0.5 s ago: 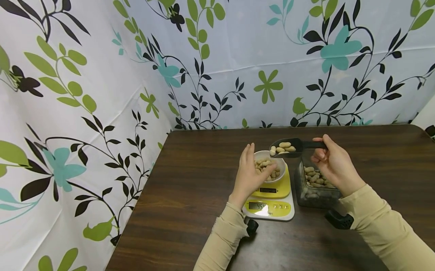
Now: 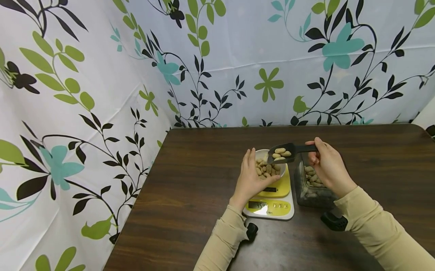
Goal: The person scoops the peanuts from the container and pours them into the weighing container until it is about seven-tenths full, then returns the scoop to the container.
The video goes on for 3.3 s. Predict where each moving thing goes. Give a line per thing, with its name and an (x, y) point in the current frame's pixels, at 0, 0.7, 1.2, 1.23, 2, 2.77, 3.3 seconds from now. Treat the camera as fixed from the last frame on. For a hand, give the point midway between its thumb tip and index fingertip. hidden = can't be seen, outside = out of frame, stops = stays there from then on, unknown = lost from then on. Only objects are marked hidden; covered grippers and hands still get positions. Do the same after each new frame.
black plastic scoop: (291, 151) (289, 153) (292, 151) (292, 151) (319, 143) (327, 163) (325, 167)
scoopful of peanuts: (281, 154) (275, 163) hidden hidden hidden hidden hidden
right hand: (306, 140) (300, 142) (305, 139) (305, 140) (346, 130) (351, 147) (343, 150)

